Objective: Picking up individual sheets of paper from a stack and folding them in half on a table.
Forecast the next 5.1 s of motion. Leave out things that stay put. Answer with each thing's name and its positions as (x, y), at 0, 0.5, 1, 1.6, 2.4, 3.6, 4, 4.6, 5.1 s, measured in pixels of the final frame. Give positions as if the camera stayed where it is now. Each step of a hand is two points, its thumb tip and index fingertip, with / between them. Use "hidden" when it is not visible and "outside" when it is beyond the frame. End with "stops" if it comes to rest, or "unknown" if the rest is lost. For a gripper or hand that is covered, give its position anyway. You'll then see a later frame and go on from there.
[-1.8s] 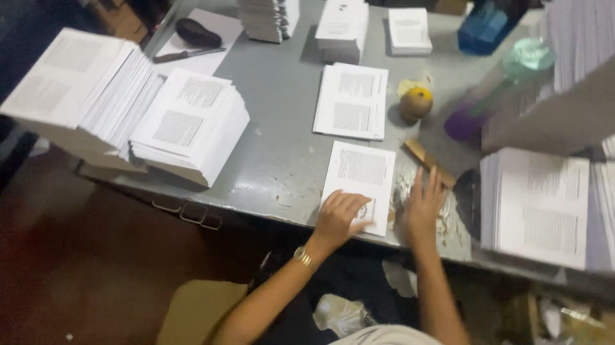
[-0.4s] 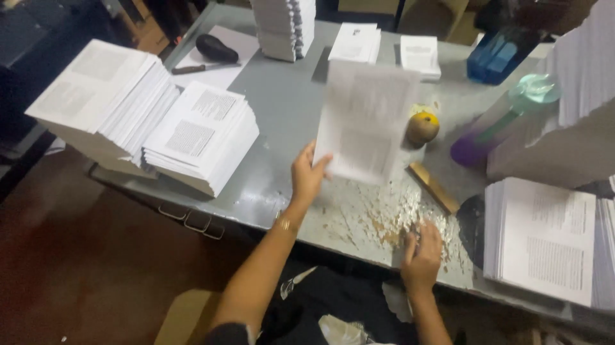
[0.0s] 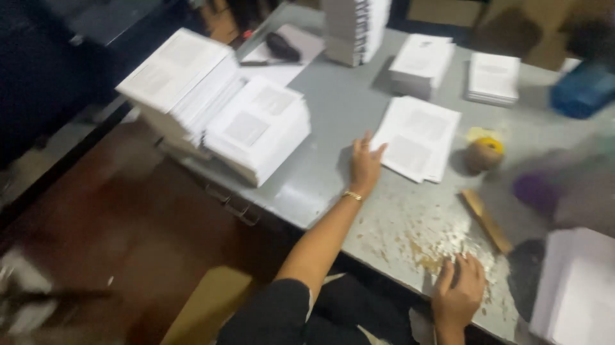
folded printed sheet: (253, 115) (253, 115) (255, 113) (257, 118) (338, 251) (336, 208) (401, 109) (412, 138) (412, 138)
left hand: (385, 146)/(369, 131) (265, 133)/(252, 119) (266, 135)/(252, 127) (245, 136)/(250, 135) (299, 211)/(300, 213) (333, 247)/(353, 232) (399, 154)/(416, 142) (266, 108)/(262, 99) (237, 118)/(226, 103)
right hand: (451, 263)/(457, 256) (453, 263)/(454, 257) (452, 263)/(453, 254) (450, 266)/(450, 256) (451, 267)/(449, 256) (445, 264)/(441, 255) stops

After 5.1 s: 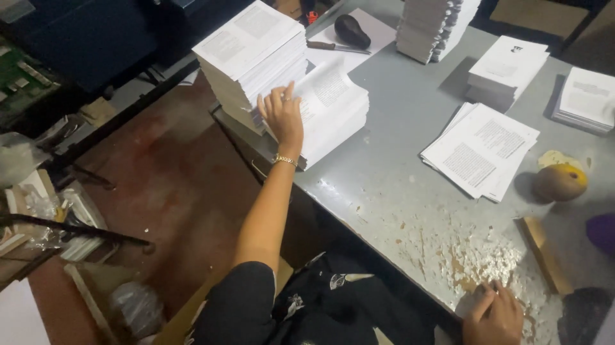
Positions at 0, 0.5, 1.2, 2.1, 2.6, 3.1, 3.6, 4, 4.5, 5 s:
folded printed sheet: (320, 103) (408, 250) (445, 324) (426, 248) (425, 250) (458, 263) (439, 254) (424, 257) (416, 265) (408, 264)
left hand: (299, 99)/(292, 82) (360, 217)/(353, 211) (387, 328)/(389, 332) (396, 281)/(392, 246) (394, 267)/(386, 252) (458, 305)/(466, 278) (431, 253)/(457, 269) (385, 266)/(389, 258) (390, 272)/(387, 262) (384, 266)/(376, 260)
right hand: (494, 290)/(485, 283) (502, 299)/(506, 277) outside/(513, 344) (401, 295)/(420, 272) (408, 300)/(423, 275) (469, 315)/(460, 319) (454, 299)/(463, 281) (449, 293)/(452, 279) (444, 301)/(444, 285) (416, 334)/(423, 300)

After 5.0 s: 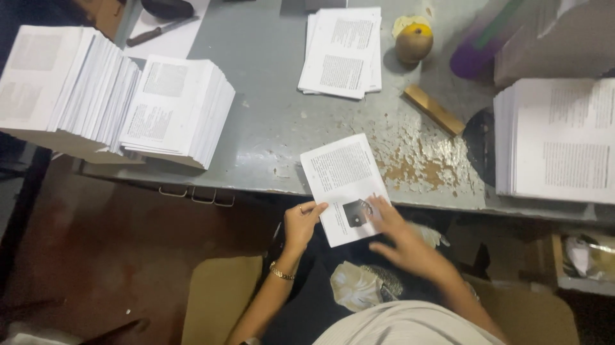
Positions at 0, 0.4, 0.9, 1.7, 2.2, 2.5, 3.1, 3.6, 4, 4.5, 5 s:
folded printed sheet: (345, 189) (362, 194) (359, 203) (349, 215) (352, 221) (351, 200) (358, 140) (356, 140) (357, 139) stops
left hand: (329, 204)/(321, 203) (332, 217)/(328, 216) (330, 219)/(325, 216) (324, 224)/(324, 219) (324, 224)/(322, 222) (323, 215)/(319, 213) (334, 150)/(324, 144) (333, 148)/(323, 142) (331, 148)/(321, 140) (331, 151)/(324, 135) (331, 148)/(324, 141)
right hand: (379, 240)/(368, 212) (395, 211)/(401, 200) (407, 218)/(407, 208) (404, 241)/(406, 234) (405, 246)/(404, 239) (412, 217)/(408, 212) (392, 142)/(394, 138) (392, 142)/(395, 136) (392, 139)/(395, 133) (391, 144)/(393, 139) (393, 146)/(394, 142)

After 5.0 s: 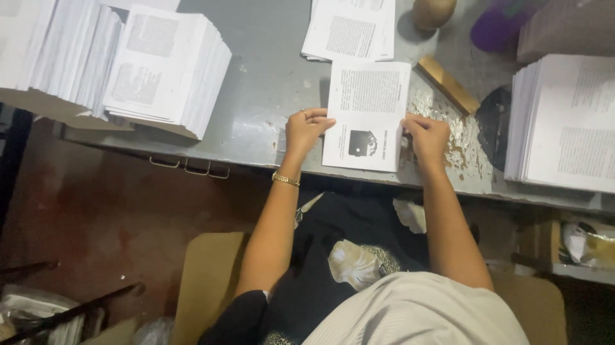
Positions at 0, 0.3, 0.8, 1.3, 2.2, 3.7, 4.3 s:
folded printed sheet: (366, 116) (368, 117) (373, 117) (370, 117) (369, 116) (380, 127) (374, 118)
left hand: (334, 120)/(328, 112) (334, 120)/(329, 115) (332, 120)/(330, 115) (377, 135)/(388, 126) (363, 135)/(382, 122) (346, 130)/(340, 123) (342, 121)/(331, 112)
right hand: (400, 121)/(402, 117) (404, 123)/(406, 117) (402, 124)/(403, 120) (406, 121)/(407, 117) (406, 122)/(409, 119) (420, 131)/(428, 125) (412, 123)/(418, 117)

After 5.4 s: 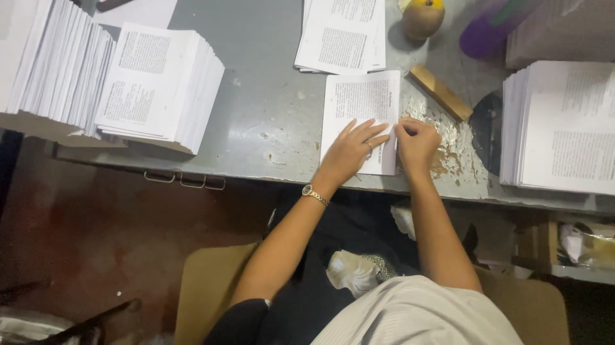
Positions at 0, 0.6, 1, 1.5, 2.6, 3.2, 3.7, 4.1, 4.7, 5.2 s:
folded printed sheet: (360, 123) (356, 125) (356, 125) (356, 125) (356, 125) (356, 128) (354, 145) (350, 131) (371, 104) (364, 110)
flat wooden folding stick: (440, 93) (437, 93) (422, 130) (421, 140) (434, 80) stops
left hand: (372, 144)/(388, 136) (382, 155)/(385, 137) (381, 156)/(377, 115) (378, 154)/(372, 110) (377, 162)/(375, 130) (287, 172)/(304, 194) (323, 180)/(340, 193) (318, 173)/(320, 168) (335, 154)/(340, 142) (329, 161)/(330, 150)
right hand: (396, 127)/(396, 124) (418, 91)/(423, 75) (410, 136)/(395, 127) (409, 146)/(393, 137) (422, 79)/(415, 61) (378, 171)/(379, 144) (374, 181)/(373, 164) (403, 156)/(400, 141) (401, 155)/(406, 139) (394, 160)/(399, 148)

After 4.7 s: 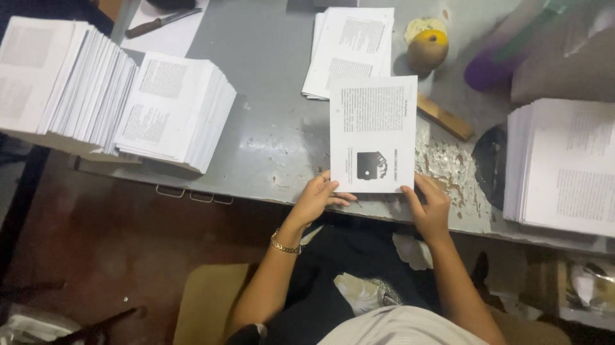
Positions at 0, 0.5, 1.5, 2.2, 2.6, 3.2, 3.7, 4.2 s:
folded printed sheet: (352, 51) (352, 51) (351, 52) (338, 149) (354, 201) (320, 215) hidden hidden
folded printed sheet: (373, 135) (366, 140) (276, 145) (268, 131) (312, 77) (320, 76) stops
small pile of folded printed sheets: (350, 54) (350, 54) (350, 55) (339, 150) (352, 202) (320, 213) (405, 184) (422, 175)
left hand: (337, 180)/(343, 169) (331, 187)/(333, 175) (246, 177)/(247, 167) (251, 169)/(252, 159) (289, 115)/(283, 106) (305, 223)/(300, 212) (369, 193)/(365, 178) (387, 177)/(370, 146)
right hand: (402, 185)/(407, 170) (396, 189)/(400, 178) (340, 67)/(374, 45) (345, 163)/(356, 128) (359, 217)/(375, 181) (350, 226)/(368, 195) (441, 195)/(443, 168) (466, 186)/(474, 151)

